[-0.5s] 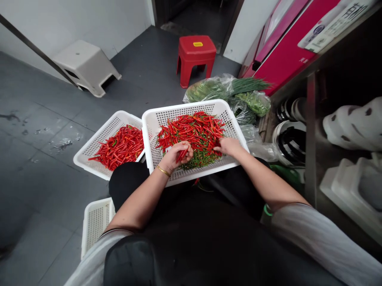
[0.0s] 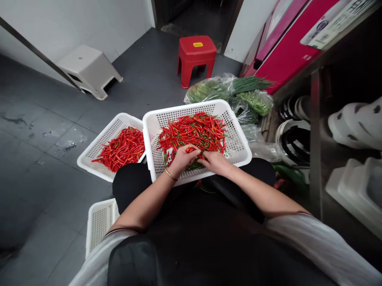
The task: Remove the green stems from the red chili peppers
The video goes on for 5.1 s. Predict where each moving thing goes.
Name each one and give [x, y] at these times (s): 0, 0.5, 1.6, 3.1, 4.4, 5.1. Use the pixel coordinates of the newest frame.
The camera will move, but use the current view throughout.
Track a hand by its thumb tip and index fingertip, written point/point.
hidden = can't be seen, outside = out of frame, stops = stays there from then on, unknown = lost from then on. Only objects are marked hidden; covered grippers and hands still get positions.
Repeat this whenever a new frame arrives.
bunch of red chili peppers: [189, 151] [183, 154] [187, 151] [165, 169] [181, 167] [178, 158]
left hand: [202, 151]/[198, 152] [191, 149]/[188, 148] [197, 148]/[192, 148] [174, 157]/[171, 161] [192, 158]/[190, 161] [190, 156]/[184, 154]
right hand: [200, 159]/[204, 161] [207, 151]/[211, 149] [198, 148]/[199, 146] [216, 154]/[209, 150] [187, 155]/[190, 157] [188, 142]/[193, 148]

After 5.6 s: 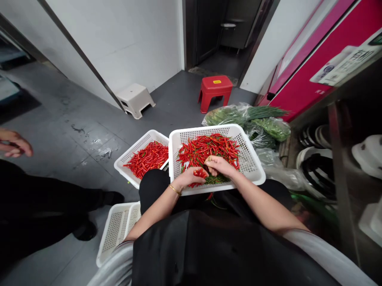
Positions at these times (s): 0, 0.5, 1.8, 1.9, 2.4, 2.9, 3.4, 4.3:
bunch of red chili peppers: [199, 176] [192, 171] [191, 170] [190, 172] [195, 176] [199, 177] [190, 173] [197, 172]
left hand: [205, 182]/[205, 177] [201, 165]/[198, 166] [193, 164]/[194, 163] [194, 165]/[195, 162] [202, 168]/[198, 169] [206, 178]/[204, 174] [198, 167]/[194, 168] [205, 168]/[201, 168]
right hand: [204, 162]/[206, 166] [207, 163]/[210, 163] [217, 168]/[215, 168] [221, 169]/[219, 168] [200, 174]/[203, 177] [207, 166]/[209, 167] [209, 161]/[210, 162] [202, 175]/[204, 180]

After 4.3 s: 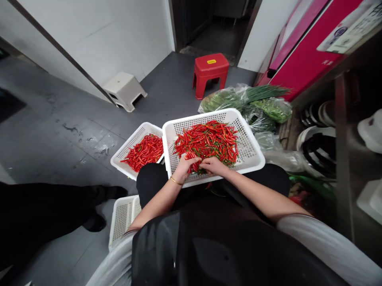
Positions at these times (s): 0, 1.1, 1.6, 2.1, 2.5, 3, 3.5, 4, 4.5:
bunch of red chili peppers: [193, 164] [195, 166] [157, 154] hidden hidden hidden hidden hidden hidden
bunch of red chili peppers: hidden hidden hidden hidden [209, 152] [194, 156] [196, 165] [202, 162] [193, 161]
left hand: [201, 159]/[198, 159] [204, 170]/[200, 166] [160, 147]/[158, 145] [131, 147]/[126, 144] [212, 155]/[211, 159] [200, 154]/[198, 152] [205, 155]/[201, 158] [206, 162]/[205, 163] [200, 154]/[198, 160]
right hand: [199, 166]/[201, 171] [202, 172]/[207, 176] [211, 160]/[209, 154] [210, 149]/[211, 149] [207, 147]/[210, 149] [220, 158]/[216, 156] [205, 163]/[201, 162] [215, 146]/[215, 157] [218, 157]/[220, 156]

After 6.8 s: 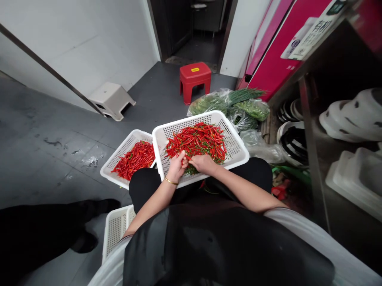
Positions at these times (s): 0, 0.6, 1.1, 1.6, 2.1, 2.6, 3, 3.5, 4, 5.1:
bunch of red chili peppers: [182, 158] [181, 156] [179, 155] [177, 159] [187, 165] [179, 163] [176, 160] [187, 160] [183, 158] [185, 164]
left hand: [186, 150]/[184, 155] [184, 147]/[183, 153] [184, 148]/[182, 154] [183, 149]/[181, 156] [195, 158]/[193, 158] [188, 154]/[185, 156] [183, 153]/[183, 152] [195, 158]/[192, 156] [193, 157]/[190, 153] [193, 164]/[193, 165]
right hand: [190, 162]/[193, 163] [194, 155]/[195, 160] [192, 156]/[193, 160] [197, 152]/[197, 154] [198, 145]/[194, 150] [202, 159]/[203, 155] [210, 147]/[210, 149] [193, 155]/[196, 157] [191, 166]/[195, 172] [196, 160]/[193, 162]

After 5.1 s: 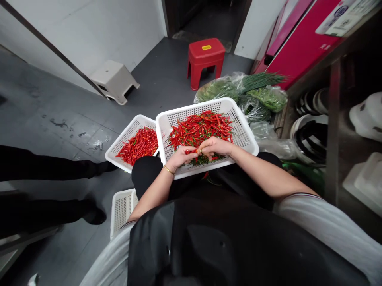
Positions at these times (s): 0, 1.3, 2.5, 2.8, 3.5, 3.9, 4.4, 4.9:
bunch of red chili peppers: [189, 154] [190, 156] [185, 150] [180, 148] [182, 153] [190, 151] [183, 152] [186, 154]
left hand: [198, 155]/[197, 155] [196, 151]/[196, 150] [189, 144]/[192, 143] [184, 145]/[183, 144] [190, 144]/[186, 145] [201, 150]/[196, 151] [189, 145]/[187, 147] [193, 148]/[191, 151]
right hand: [201, 150]/[197, 153] [211, 156]/[210, 157] [199, 150]/[199, 147] [214, 141]/[212, 141] [202, 158]/[200, 159] [196, 140]/[198, 145] [199, 149]/[199, 149] [200, 143]/[199, 139]

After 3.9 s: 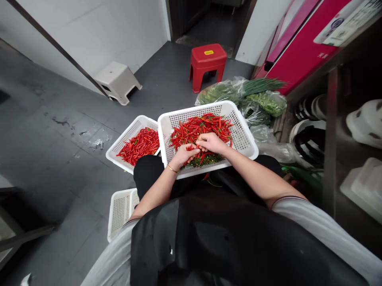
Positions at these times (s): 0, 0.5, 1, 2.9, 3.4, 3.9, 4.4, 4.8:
bunch of red chili peppers: [190, 152] [184, 152] [187, 154] hidden [195, 152] [181, 151] [188, 152] [183, 148]
left hand: [202, 151]/[197, 151] [190, 145]/[188, 148] [194, 148]/[191, 152] unknown
right hand: [196, 141]/[198, 145] [199, 150]/[200, 149] [200, 144]/[199, 140] [209, 149]/[208, 147] [206, 151]/[206, 151] [206, 148]/[210, 146] [201, 150]/[203, 151] [205, 150]/[206, 150]

